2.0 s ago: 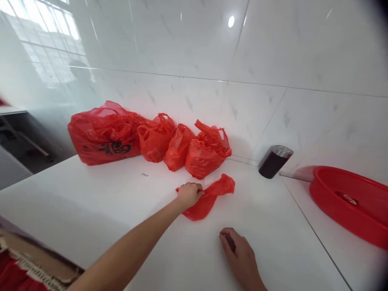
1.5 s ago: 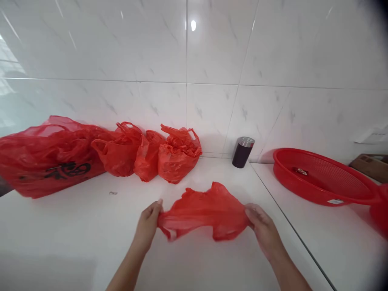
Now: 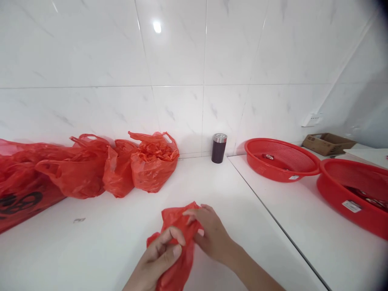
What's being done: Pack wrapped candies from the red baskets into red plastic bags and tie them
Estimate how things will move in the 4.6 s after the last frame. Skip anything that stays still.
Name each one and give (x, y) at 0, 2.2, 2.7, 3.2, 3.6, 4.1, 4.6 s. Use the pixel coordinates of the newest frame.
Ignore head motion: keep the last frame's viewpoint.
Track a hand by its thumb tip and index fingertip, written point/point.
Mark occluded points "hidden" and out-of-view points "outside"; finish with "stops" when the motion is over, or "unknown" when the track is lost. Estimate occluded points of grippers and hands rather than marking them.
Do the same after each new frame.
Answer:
red plastic bag: (179, 234) hidden hidden outside outside (201, 290) (201, 288)
red plastic basket: (281, 160) (272, 212) (259, 198) stops
handful of wrapped candies: hidden (262, 229) (255, 233) (248, 224) (233, 215) (227, 189) (239, 180)
right hand: (197, 233)/(186, 219) (253, 188)/(248, 175) (259, 245)/(238, 219) (259, 233)/(242, 204) (252, 238)/(226, 216) (224, 193)/(221, 187) (237, 180)/(232, 177)

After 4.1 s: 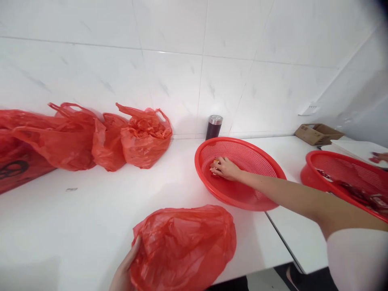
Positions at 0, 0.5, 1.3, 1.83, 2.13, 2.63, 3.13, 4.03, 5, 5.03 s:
red plastic bag: (183, 245) (184, 243) (175, 224) (175, 229) (174, 230) (174, 231) (177, 230) (170, 231) stops
handful of wrapped candies: (216, 168) (228, 161) (177, 228) (181, 226) stops
single dark red wrapped candy: (222, 172) (222, 172) (222, 172) (221, 173) (221, 173) (221, 174) (206, 189) (165, 230) stops
left hand: (151, 238)/(159, 232) (152, 239)/(157, 235) (156, 220)/(161, 213) (149, 229)/(150, 221) (144, 233)/(145, 227) (147, 231)/(148, 227) (141, 233)/(140, 229) (124, 230)/(128, 225) (128, 229)/(131, 226) (128, 227)/(130, 225)
right hand: (213, 172)/(210, 167) (227, 161)/(222, 158) (181, 230)/(171, 221) (218, 161)/(217, 153) (217, 188)/(210, 171) (220, 176)/(219, 179) unknown

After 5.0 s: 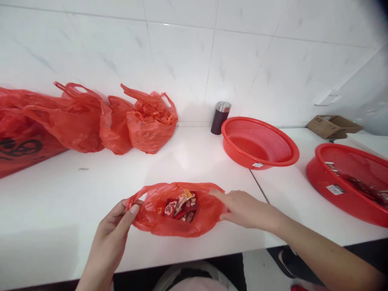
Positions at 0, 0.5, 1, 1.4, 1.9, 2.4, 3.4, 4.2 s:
red plastic bag: (177, 210) (176, 189) (172, 182) (168, 184) (171, 190) (173, 188) (180, 176) (176, 175)
left hand: (136, 204)/(138, 202) (95, 134)/(105, 144) (154, 128)/(152, 143) (169, 143)/(162, 160) (152, 168)/(166, 167) (148, 175)/(157, 180) (161, 165)/(165, 161) (153, 162)/(154, 167)
right hand: (222, 209)/(212, 190) (242, 114)/(242, 103) (175, 139)/(172, 135) (182, 153)/(177, 153) (170, 154)/(160, 150) (193, 161)/(198, 170) (194, 168)/(196, 166) (195, 169)/(202, 166)

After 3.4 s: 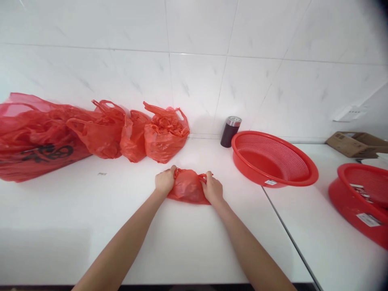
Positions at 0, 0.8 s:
left hand: (172, 174)/(175, 171) (165, 171)/(165, 176)

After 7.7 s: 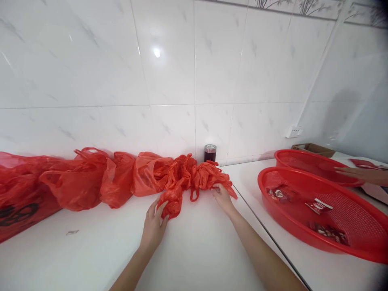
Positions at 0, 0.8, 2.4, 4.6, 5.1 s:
bunch of crumpled red bags: (200, 175) (190, 172) stops
red plastic bag: (171, 200) (164, 232) (153, 249) outside outside
crumpled red plastic bag: (223, 184) (217, 205) (215, 214) hidden hidden
red plastic basket: (321, 212) (321, 212) (321, 212) (250, 204) (239, 205)
left hand: (166, 213)/(167, 201) (132, 242)/(128, 242) (120, 256)/(124, 243) outside/(167, 258) outside/(162, 275)
right hand: (212, 187)/(212, 187) (200, 210)/(201, 210) (172, 229)/(177, 240) (229, 193)/(226, 177) (229, 216)/(222, 197)

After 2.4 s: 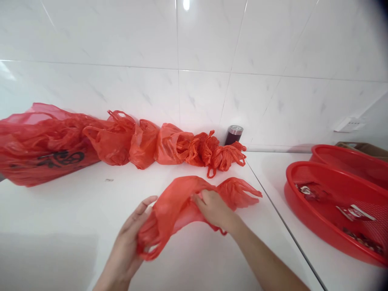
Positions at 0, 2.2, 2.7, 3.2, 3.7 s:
red plastic bag: (177, 209) (216, 252) (212, 260) (220, 260) (220, 258)
red plastic basket: (338, 210) (281, 193) (260, 191) stops
red and brown wrapped candies: (352, 220) (352, 220) (352, 220) (251, 200) (248, 198)
left hand: (152, 207)/(152, 198) (183, 244)/(185, 218) (176, 257)/(180, 229) (184, 251)/(188, 229) (188, 251)/(191, 230)
right hand: (194, 196)/(196, 206) (256, 178)/(253, 161) (247, 198)/(241, 180) (246, 190)/(248, 175) (235, 193)/(228, 168)

